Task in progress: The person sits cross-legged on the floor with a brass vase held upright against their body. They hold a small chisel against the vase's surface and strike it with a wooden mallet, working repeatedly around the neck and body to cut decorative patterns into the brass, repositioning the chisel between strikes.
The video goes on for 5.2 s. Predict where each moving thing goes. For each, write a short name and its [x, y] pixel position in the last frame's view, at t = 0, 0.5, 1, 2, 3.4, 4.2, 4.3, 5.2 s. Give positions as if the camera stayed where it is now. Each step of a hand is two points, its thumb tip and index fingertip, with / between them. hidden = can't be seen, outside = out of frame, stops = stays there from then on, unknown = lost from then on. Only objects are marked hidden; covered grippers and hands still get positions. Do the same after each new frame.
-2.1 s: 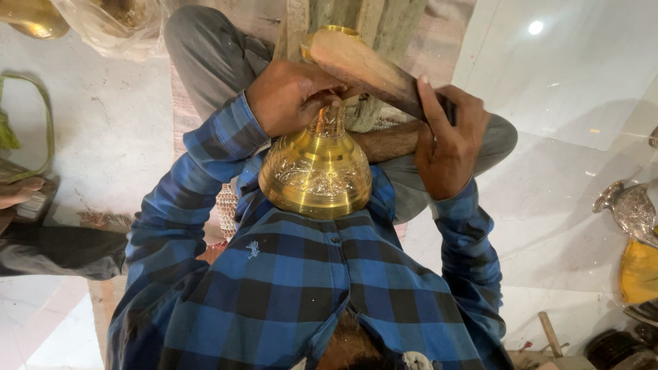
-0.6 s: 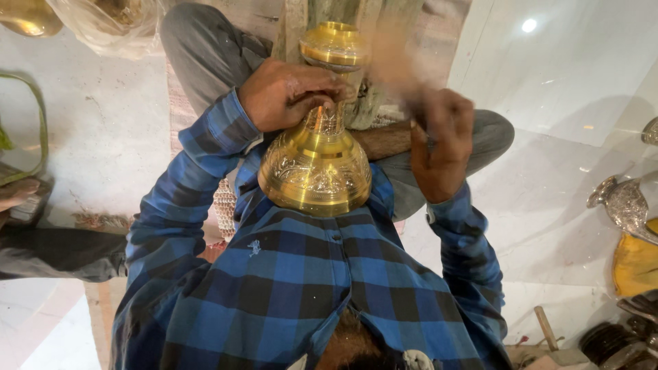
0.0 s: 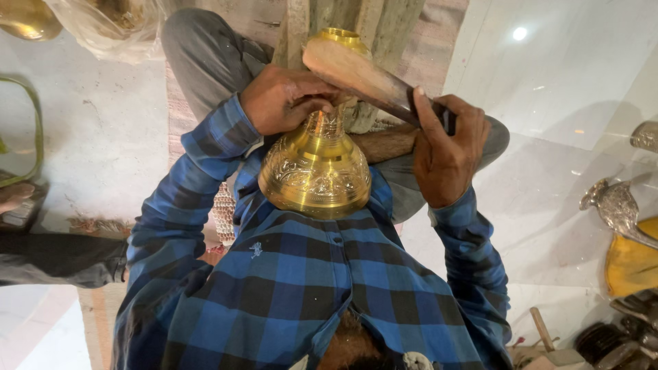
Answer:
wooden mallet stick: [375, 84] [368, 98] [361, 98] [399, 99] [377, 70] [391, 51] [422, 57] [358, 55]
small chisel with red band: [335, 102] hidden hidden [326, 106] [323, 78] [326, 70] [326, 70] [319, 79]
left hand: [326, 108]/[338, 88] [322, 111]/[332, 101] [315, 110]/[328, 98] [310, 110]/[326, 94] [325, 90]/[330, 62] [325, 85]/[330, 61] [321, 84]/[330, 62] [314, 88]/[322, 62]
right hand: [422, 128]/[421, 92] [424, 127]/[419, 99] [419, 128]/[414, 96] [419, 131]/[409, 103] [413, 122]/[413, 81] [431, 92]/[425, 53] [435, 94]/[443, 46] [424, 89]/[408, 50]

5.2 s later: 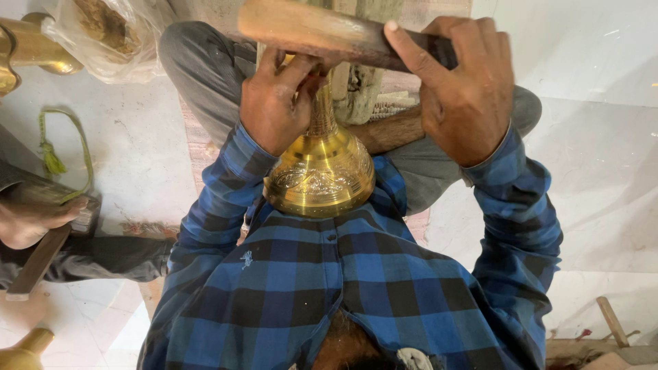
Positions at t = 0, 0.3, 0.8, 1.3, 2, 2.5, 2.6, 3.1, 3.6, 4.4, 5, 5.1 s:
wooden mallet stick: [350, 38] [351, 38] [395, 37] [392, 114] [408, 111] [404, 47] [414, 43] [406, 28] [354, 28] [351, 25] [343, 18] [386, 4]
small chisel with red band: [319, 69] [313, 72] [291, 85] [248, 130] [236, 104] [312, 65] [315, 64] [321, 61] [314, 62] stops
left hand: [316, 78]/[318, 51] [314, 78]/[313, 47] [294, 84]/[292, 75] [245, 130]/[244, 120] [249, 96]/[245, 93] [319, 79]/[313, 60] [320, 76]/[316, 57] [330, 76]/[333, 49] [329, 71]/[321, 40] [327, 71]/[320, 45] [324, 75]/[321, 54] [325, 79]/[318, 53]
right hand: [432, 64]/[400, 25] [424, 67]/[399, 25] [423, 83]/[437, 37] [376, 151]/[376, 149] [391, 157]/[399, 142] [420, 110]/[446, 69] [420, 105]/[446, 73] [438, 72]/[462, 53] [441, 47]/[436, 28] [440, 42]/[430, 14] [428, 40]/[425, 11] [427, 39]/[428, 19]

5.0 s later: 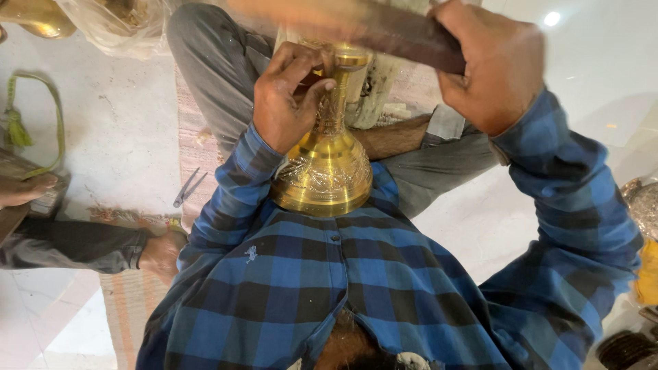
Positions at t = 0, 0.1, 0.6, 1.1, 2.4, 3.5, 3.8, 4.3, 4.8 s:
wooden mallet stick: [360, 26] [401, 19] [411, 22] [400, 15] [361, 17] [412, 26] [374, 28] [364, 40] [379, 36]
small chisel with red band: [320, 65] [320, 62] [320, 69] [318, 68] [321, 71] [323, 75] [320, 82] [320, 88] [321, 91]
left hand: [329, 79]/[329, 57] [329, 82]/[326, 56] [328, 86]/[325, 57] [317, 88]/[321, 59] [323, 88]/[321, 59] [321, 93]/[321, 66] [326, 98]/[319, 71] [322, 107]/[321, 82] [326, 107]/[324, 85]
right hand: [436, 59]/[437, 31] [434, 58]/[438, 39] [442, 54]/[451, 14] [420, 47]/[415, 19] [433, 50]/[424, 31] [423, 59]/[414, 25] [423, 65]/[418, 49] [418, 72]/[418, 60] [423, 77]/[414, 53]

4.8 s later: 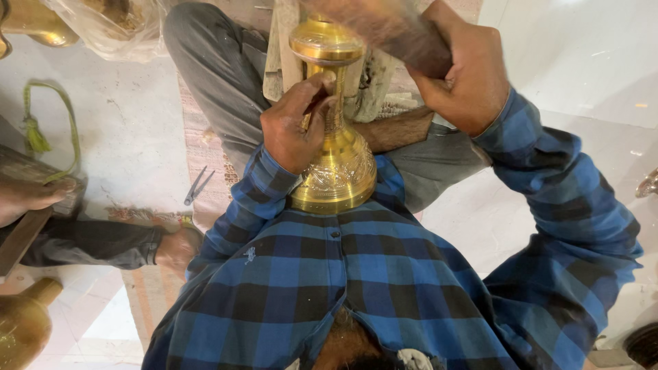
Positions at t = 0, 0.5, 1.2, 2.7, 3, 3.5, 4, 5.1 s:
wooden mallet stick: [380, 23] [368, 31] [406, 28] [342, 74] [343, 81] [342, 82] [445, 60] [407, 50]
small chisel with red band: [323, 84] [323, 88] [315, 99] [313, 107] [313, 112] [313, 112] [247, 95] [242, 109]
left hand: [328, 100]/[325, 78] [329, 103]/[323, 81] [328, 106]/[322, 91] [326, 107]/[324, 88] [326, 109]/[326, 91] [324, 110]/[325, 92] [245, 85]/[240, 75] [219, 91]/[237, 97]
right hand: [429, 64]/[418, 39] [429, 59]/[423, 51] [429, 66]/[432, 43] [418, 74]/[414, 60] [423, 81]/[419, 61] [424, 89]/[416, 72] [426, 101]/[437, 99] [330, 103]/[333, 89]

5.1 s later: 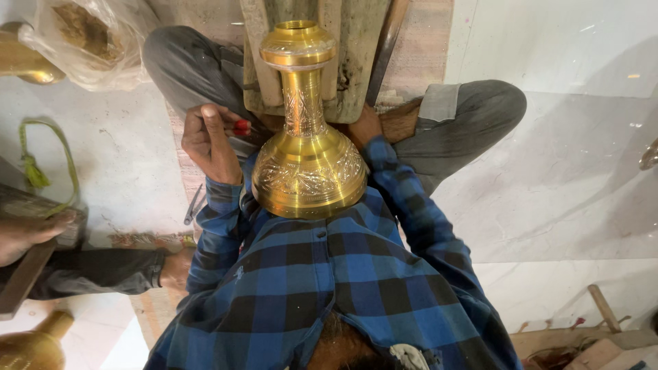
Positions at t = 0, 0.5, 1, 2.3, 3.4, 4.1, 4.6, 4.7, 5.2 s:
wooden mallet stick: [387, 47] [394, 42] [394, 42] [392, 41] [399, 41] [373, 23] [347, 24] [377, 19] [425, 20]
small chisel with red band: [230, 123] [253, 117] [339, 143] [258, 89] [290, 70] [295, 57] [300, 56] [303, 55] [309, 54]
left hand: [206, 108]/[225, 112] [266, 108]/[259, 106] [352, 148]/[358, 131] [269, 87]/[267, 83] [302, 80]/[298, 53] [297, 71]/[297, 42] [299, 72]/[298, 54] [292, 71]/[297, 47] [306, 75]/[301, 55]
right hand: [318, 108]/[321, 94] [343, 115]/[344, 99] [363, 154]/[354, 148] [374, 66]/[396, 45] [407, 82]/[431, 36] [421, 67]/[413, 6] [402, 48]/outside [408, 44]/outside [420, 51]/[391, 8]

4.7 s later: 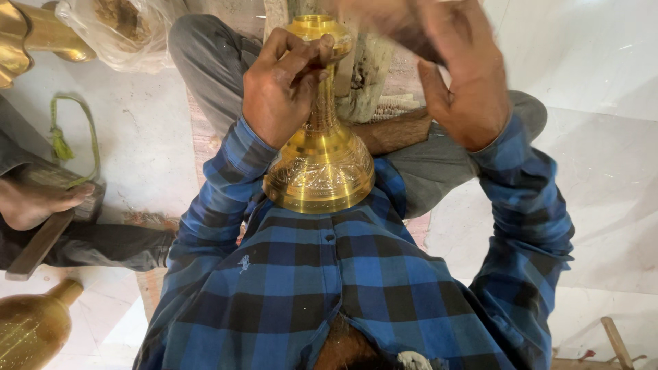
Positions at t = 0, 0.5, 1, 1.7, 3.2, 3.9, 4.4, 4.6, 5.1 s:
wooden mallet stick: [396, 21] [445, 24] [444, 20] [403, 31] [453, 43] [486, 35] [480, 38] [428, 54] [408, 67]
small chisel with red band: [323, 53] [329, 53] [336, 53] [343, 60] [346, 69] [350, 66] [350, 71] [352, 74] [347, 80]
left hand: [311, 69]/[318, 45] [324, 73]/[321, 54] [326, 75]/[332, 49] [334, 76]/[343, 53] [338, 83]/[347, 58] [336, 80]/[348, 60] [335, 88]/[349, 60] [333, 89]/[351, 60] [333, 94]/[350, 67]
right hand: [428, 49]/[407, 1] [440, 57]/[413, 12] [431, 59]/[443, 6] [443, 67]/[442, 21] [448, 91]/[477, 37] [446, 87]/[486, 37] [443, 94]/[476, 47] [440, 91]/[457, 48] [442, 105]/[451, 56]

